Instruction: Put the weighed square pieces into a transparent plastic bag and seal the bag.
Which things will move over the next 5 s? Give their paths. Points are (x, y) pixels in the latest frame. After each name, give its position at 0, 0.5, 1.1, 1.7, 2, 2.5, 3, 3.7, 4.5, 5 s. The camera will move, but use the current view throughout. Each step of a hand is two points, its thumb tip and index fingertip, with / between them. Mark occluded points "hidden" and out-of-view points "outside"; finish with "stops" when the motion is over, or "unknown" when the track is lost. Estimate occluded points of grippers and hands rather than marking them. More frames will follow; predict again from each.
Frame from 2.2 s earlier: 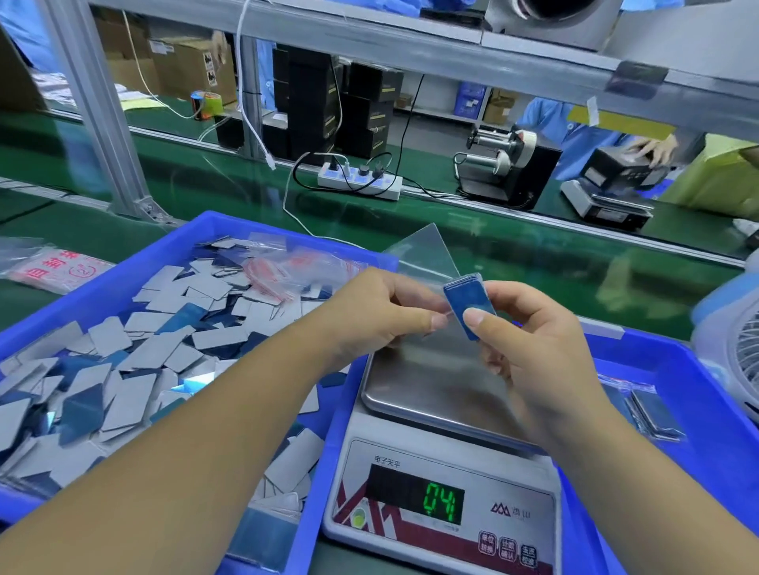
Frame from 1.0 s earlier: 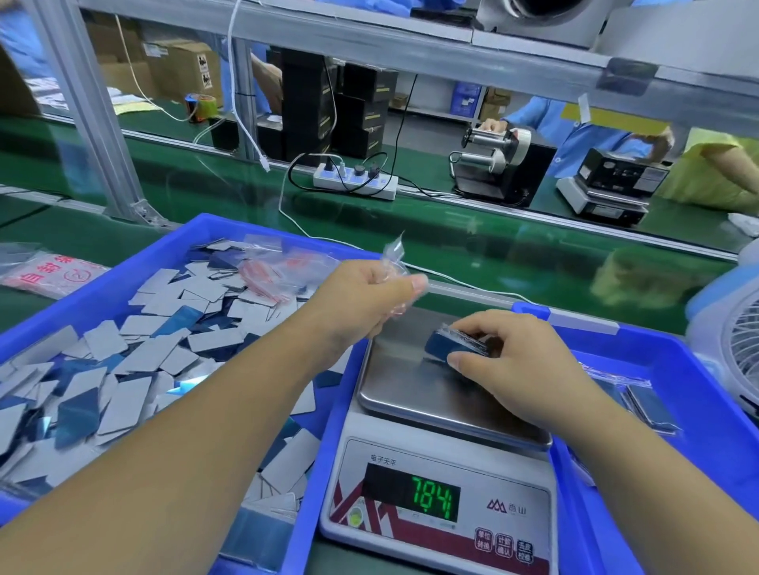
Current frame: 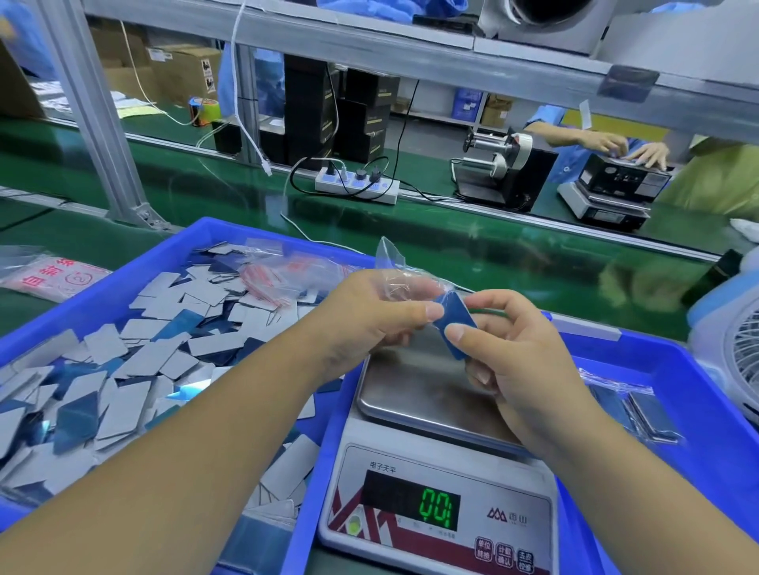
stack of blue rectangular pieces: (454, 320) (450, 324) (411, 295) (446, 346) (435, 343) (447, 347) (449, 355) (450, 359) (452, 358) (464, 365)
small transparent zip bag: (403, 277) (421, 293) (419, 284) (446, 339) (438, 333) (447, 337) (449, 346) (447, 352) (451, 351) (463, 360)
left hand: (442, 313)/(451, 297) (456, 337)/(459, 317) (461, 324)/(461, 309) (452, 346)/(461, 317) (443, 332)/(446, 314) (442, 314)/(438, 308) (443, 321)/(444, 319) (450, 324)/(451, 326) (443, 322)/(440, 322) (442, 313)/(445, 320)
right hand: (445, 331)/(461, 309) (445, 346)/(463, 309) (445, 343)/(437, 319) (458, 324)/(458, 329) (463, 330)/(470, 334) (472, 320)/(486, 302) (469, 326)/(479, 311) (464, 328)/(476, 316) (465, 331)/(502, 318) (473, 326)/(495, 319)

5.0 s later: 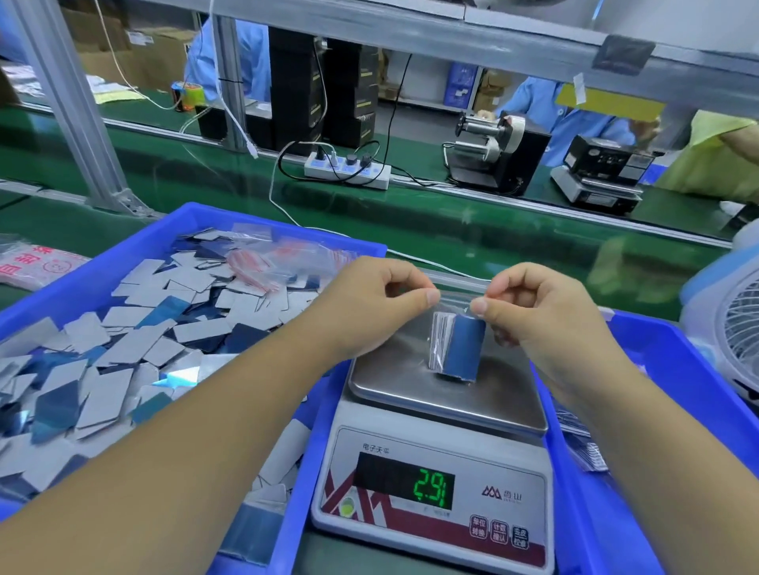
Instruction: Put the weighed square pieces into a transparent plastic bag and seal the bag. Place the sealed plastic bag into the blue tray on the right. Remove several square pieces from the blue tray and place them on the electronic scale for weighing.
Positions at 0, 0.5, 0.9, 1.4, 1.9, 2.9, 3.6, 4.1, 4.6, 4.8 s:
left hand: (435, 293)/(437, 300) (400, 268)/(401, 281) (397, 272)/(405, 281) (397, 279)/(408, 287) (442, 300)/(464, 305) (466, 318)/(478, 327) (279, 369)/(285, 336) (225, 395)/(274, 355) (219, 400)/(215, 356) (211, 408)/(220, 371)
right hand: (466, 306)/(489, 298) (466, 309)/(469, 310) (465, 312)/(468, 324) (453, 318)/(461, 314) (420, 349)/(449, 324) (480, 346)/(496, 360) (411, 345)/(410, 354) (384, 363)/(382, 373) (388, 360)/(386, 369) (390, 356)/(386, 365)

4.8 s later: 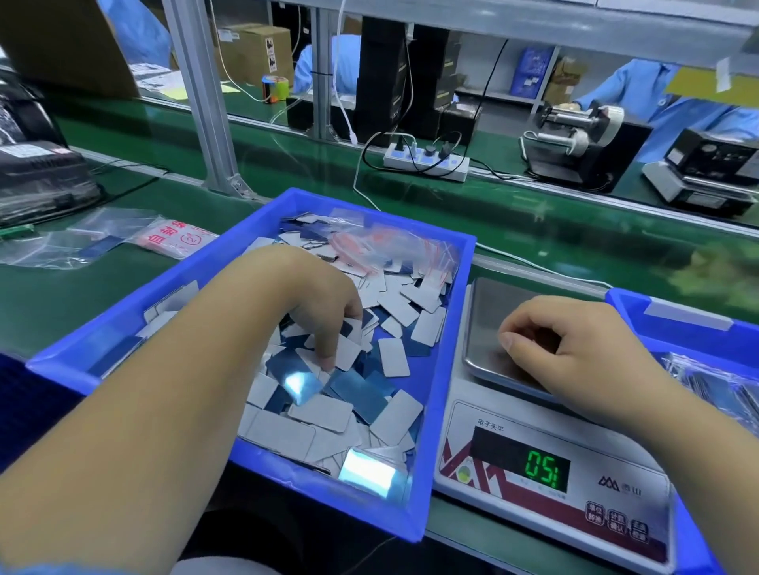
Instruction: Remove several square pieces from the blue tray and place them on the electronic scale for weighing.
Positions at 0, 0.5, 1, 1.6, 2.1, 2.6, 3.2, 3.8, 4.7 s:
handful of blue and white pieces: (344, 338) (411, 290) (430, 251) (496, 267) (554, 341) (548, 344) stops
left hand: (333, 371)/(340, 339) (407, 302)/(401, 283) (428, 229)/(420, 229) (486, 243)/(474, 219) (562, 319)/(548, 306) (501, 252)/(513, 265) (455, 283)/(461, 280) (418, 377)/(423, 352) (411, 385)/(411, 366)
right hand: (507, 340)/(503, 348) (516, 327)/(513, 337) (532, 315)/(530, 328) (589, 283)/(581, 299) (607, 289)/(596, 303) (579, 297)/(572, 315) (573, 301)/(567, 317) stops

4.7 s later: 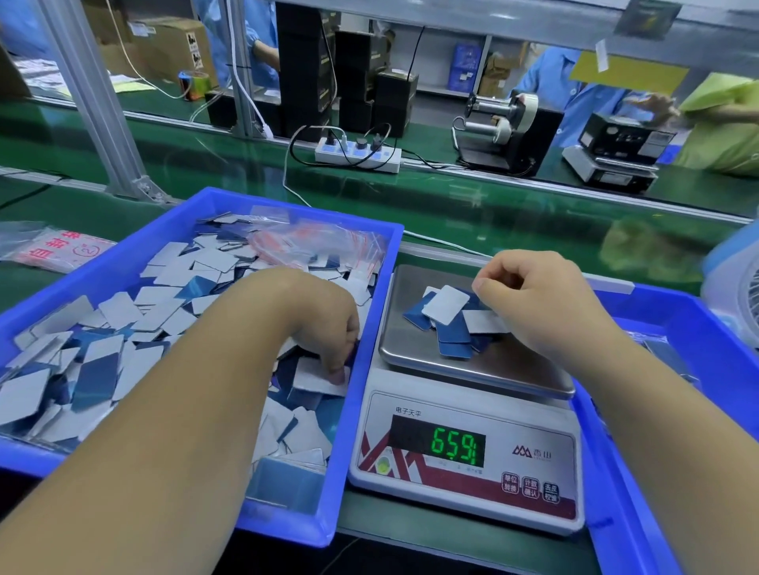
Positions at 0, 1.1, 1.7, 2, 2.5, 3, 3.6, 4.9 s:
handful of blue and white pieces: (453, 320) (453, 320) (453, 320) (453, 320) (453, 320) (462, 323) (470, 323) (493, 284)
pair of white rectangular pieces: (320, 376) (357, 301) (465, 305) (475, 322) (475, 322) hidden hidden hidden
left hand: (335, 382)/(332, 363) (376, 291)/(371, 284) (469, 279)/(458, 265) (473, 278)/(471, 275) (415, 269)/(431, 271) (473, 326)/(431, 298) (465, 349)/(440, 301) (466, 306)/(515, 240)
right hand: (481, 279)/(478, 299) (484, 276)/(481, 296) (474, 261)/(465, 272) (487, 273)/(480, 287) (470, 291)/(479, 294) (459, 332)/(477, 306) (459, 338)/(479, 305) (467, 307)/(481, 293)

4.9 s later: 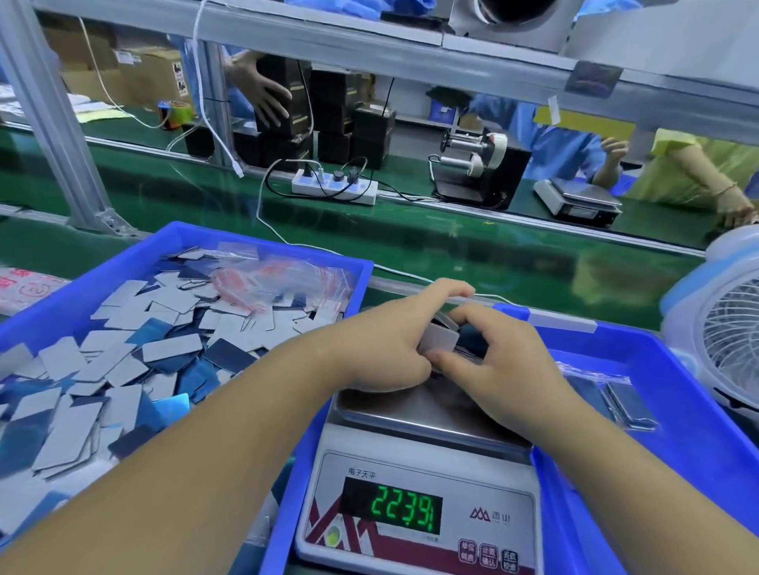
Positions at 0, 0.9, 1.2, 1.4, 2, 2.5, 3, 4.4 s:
handful of blue and white pieces: (446, 338) (452, 342) (443, 335) (446, 338) (421, 322) (433, 333) stops
left hand: (425, 354)/(473, 287) (439, 353)/(470, 287) (427, 341)/(464, 299) (438, 343)/(444, 328) (416, 331)/(424, 323) (430, 339)/(447, 300) (424, 338)/(447, 313) (427, 341)/(439, 339)
right hand: (425, 355)/(438, 343) (472, 331)/(452, 338) (478, 325)/(460, 323) (473, 328)/(460, 328) (512, 313)/(504, 317) (468, 325)/(456, 331) (458, 339)/(437, 318) (454, 330)/(460, 324)

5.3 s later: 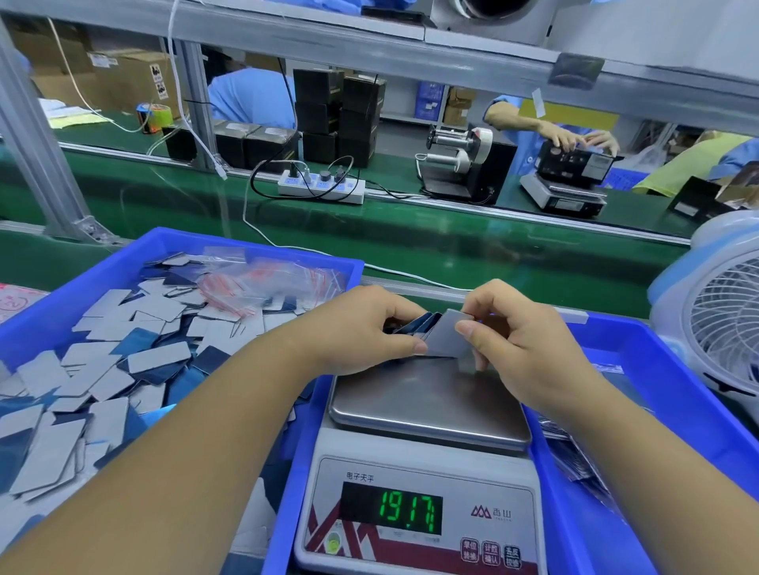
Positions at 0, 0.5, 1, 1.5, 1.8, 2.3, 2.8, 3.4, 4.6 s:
handful of blue and white pieces: (435, 334) (434, 337) (425, 335) (442, 335) (449, 332) (462, 337) (445, 334) (464, 342) (475, 292)
left hand: (428, 341)/(430, 347) (425, 337)/(427, 348) (434, 342)/(425, 345) (421, 346)/(437, 330) (418, 348)/(434, 320) (431, 338)/(441, 300) (422, 342)/(447, 303) (432, 340)/(468, 280) (465, 286)/(464, 284)
right hand: (461, 324)/(467, 327) (500, 296)/(513, 297) (442, 355)/(439, 342) (433, 353)/(431, 315) (429, 353)/(423, 304) (444, 349)/(433, 322) (431, 350)/(424, 286) (435, 353)/(429, 337) (466, 311)/(463, 295)

